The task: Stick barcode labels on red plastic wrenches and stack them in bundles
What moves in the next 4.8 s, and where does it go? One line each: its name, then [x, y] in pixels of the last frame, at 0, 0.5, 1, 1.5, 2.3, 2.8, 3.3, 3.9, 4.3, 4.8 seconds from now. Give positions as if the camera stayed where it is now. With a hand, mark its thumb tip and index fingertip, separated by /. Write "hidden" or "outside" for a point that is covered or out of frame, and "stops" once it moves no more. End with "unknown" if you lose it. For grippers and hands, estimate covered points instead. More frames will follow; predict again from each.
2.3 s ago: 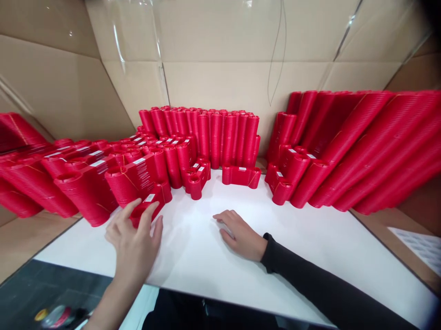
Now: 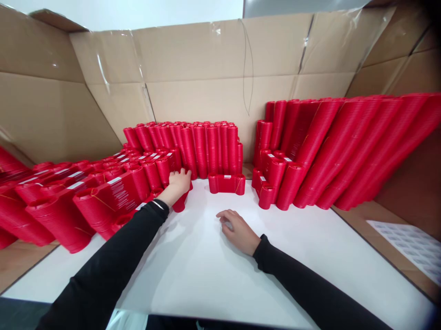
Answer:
thin bundle of red plastic wrenches: [227, 184] [227, 184] [229, 184] [225, 196] [218, 192] stops
rubber-banded bundle of red plastic wrenches: [240, 149] [240, 149] [240, 149] [240, 149] [234, 136] [246, 132] [251, 176] [265, 214] [251, 205] [254, 205]
left hand: [192, 182]/[190, 173] [191, 181]/[189, 173] [230, 182]/[230, 173] [226, 190]/[228, 190] [227, 176]/[227, 174] [220, 149]/[220, 148] [226, 153]/[240, 164] [246, 212]/[275, 235] [230, 205]/[256, 219] [231, 206]/[256, 221]
right hand: [226, 226]/[217, 220] [226, 227]/[216, 220] [231, 217]/[223, 209] [247, 199]/[243, 189] [227, 145]/[236, 132] [243, 145]/[252, 133] [266, 193]/[267, 177] [299, 180]/[284, 177] [264, 200]/[256, 202] [268, 204]/[261, 198]

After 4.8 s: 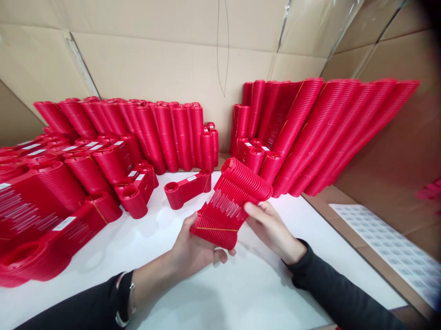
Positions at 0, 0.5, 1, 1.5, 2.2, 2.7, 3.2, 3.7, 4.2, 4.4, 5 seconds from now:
rubber-banded bundle of red plastic wrenches: [229, 203] [228, 203] [236, 211] [239, 214] [236, 207] [236, 209] [227, 203] [224, 227] stops
left hand: [200, 209]/[231, 224] [202, 211]/[230, 229] [211, 224]/[235, 237] [227, 242]/[228, 209] [224, 238]/[214, 198] [226, 238]/[214, 200] [201, 205]/[198, 190] [203, 248]/[207, 203] [202, 235]/[204, 202] [202, 226]/[206, 207] [202, 224]/[207, 212]
right hand: [245, 206]/[236, 198] [238, 215]/[228, 209] [241, 215]/[231, 212] [239, 216]/[233, 200] [236, 208]/[230, 199] [262, 192]/[248, 177] unknown

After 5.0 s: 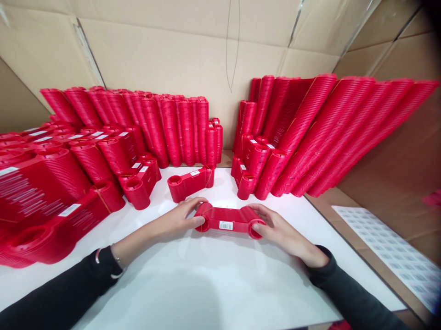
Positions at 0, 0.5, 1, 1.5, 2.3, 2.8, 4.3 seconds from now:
rubber-banded bundle of red plastic wrenches: [227, 219] [227, 219] [227, 220] [227, 220] [216, 205] [220, 217] [218, 218]
left hand: [205, 218]/[210, 207] [204, 220]/[209, 205] [203, 224]/[210, 207] [204, 224]/[210, 207] [214, 225]/[210, 168] [200, 241]/[202, 194] [193, 218]/[198, 204]
right hand: [250, 223]/[243, 211] [250, 225]/[244, 212] [250, 228]/[244, 212] [249, 227]/[243, 211] [201, 218]/[206, 152] [237, 242]/[227, 191] [239, 220]/[233, 204]

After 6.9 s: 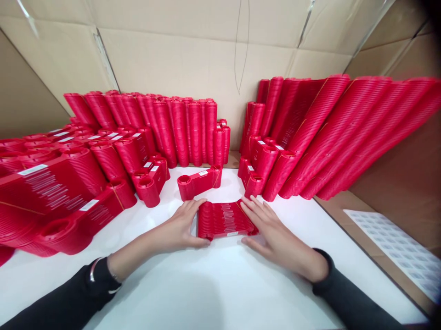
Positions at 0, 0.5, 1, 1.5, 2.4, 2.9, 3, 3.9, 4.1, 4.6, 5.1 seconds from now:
rubber-banded bundle of red plastic wrenches: [226, 219] [232, 220] [232, 220] [226, 216] [226, 215] [232, 210] [237, 210] [296, 155] [305, 155] [245, 82] [265, 78]
left hand: [210, 242]/[209, 201] [222, 254]/[214, 207] [224, 252]/[213, 209] [224, 244]/[209, 207] [223, 241]/[209, 206] [206, 197]/[219, 209] [208, 191]/[228, 209] [284, 131]/[275, 104] [297, 127]/[296, 109] [239, 68]/[228, 59] [266, 68]/[255, 56]
right hand: [244, 240]/[238, 206] [229, 266]/[220, 229] [241, 255]/[234, 224] [234, 245]/[221, 208] [243, 233]/[224, 204] [253, 215]/[252, 192] [257, 212]/[257, 190] [324, 163]/[306, 155] [331, 164]/[306, 157] [314, 172]/[301, 167] [311, 173]/[303, 168]

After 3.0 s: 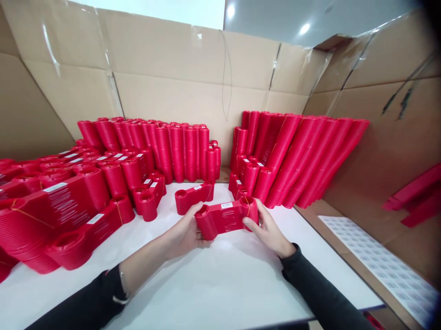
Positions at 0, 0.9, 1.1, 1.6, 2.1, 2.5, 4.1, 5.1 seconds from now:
rubber-banded bundle of red plastic wrenches: [227, 217] [265, 173] [271, 173] [226, 116] [241, 113] [240, 116] stops
left hand: [202, 202]/[219, 217] [255, 155]/[249, 136] [264, 152]/[264, 139] [225, 106]/[217, 100] [245, 106]/[237, 97] [245, 112]/[241, 101] [250, 135]/[240, 118] unknown
right hand: [243, 217]/[242, 199] [286, 176]/[276, 170] [292, 177]/[277, 172] [282, 183]/[275, 180] [280, 184]/[275, 181] [276, 186]/[272, 183] [268, 189]/[264, 185] [264, 192]/[262, 188]

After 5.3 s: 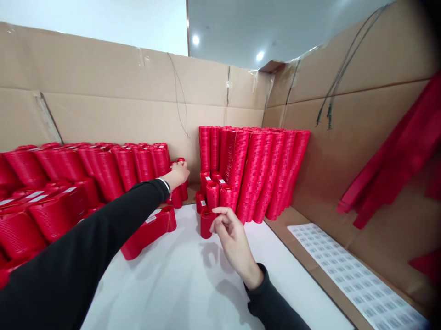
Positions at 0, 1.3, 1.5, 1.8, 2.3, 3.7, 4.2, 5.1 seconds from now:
rubber-banded bundle of red plastic wrenches: [181, 169] [157, 245] [150, 253] [149, 266] [148, 261] [157, 249] [160, 253] [158, 256]
left hand: [194, 172]/[193, 168] [115, 281]/[108, 230] [123, 265]/[114, 234] [121, 262]/[123, 240] [111, 268]/[115, 249] [123, 275]/[125, 254] [123, 276]/[129, 258] [121, 277]/[120, 244]
right hand: [216, 220]/[214, 214] [193, 241]/[190, 224] [180, 255]/[178, 236] [172, 265]/[171, 246] [173, 260]/[170, 245] [172, 261]/[172, 259] [175, 272]/[179, 273] [168, 267]/[166, 249]

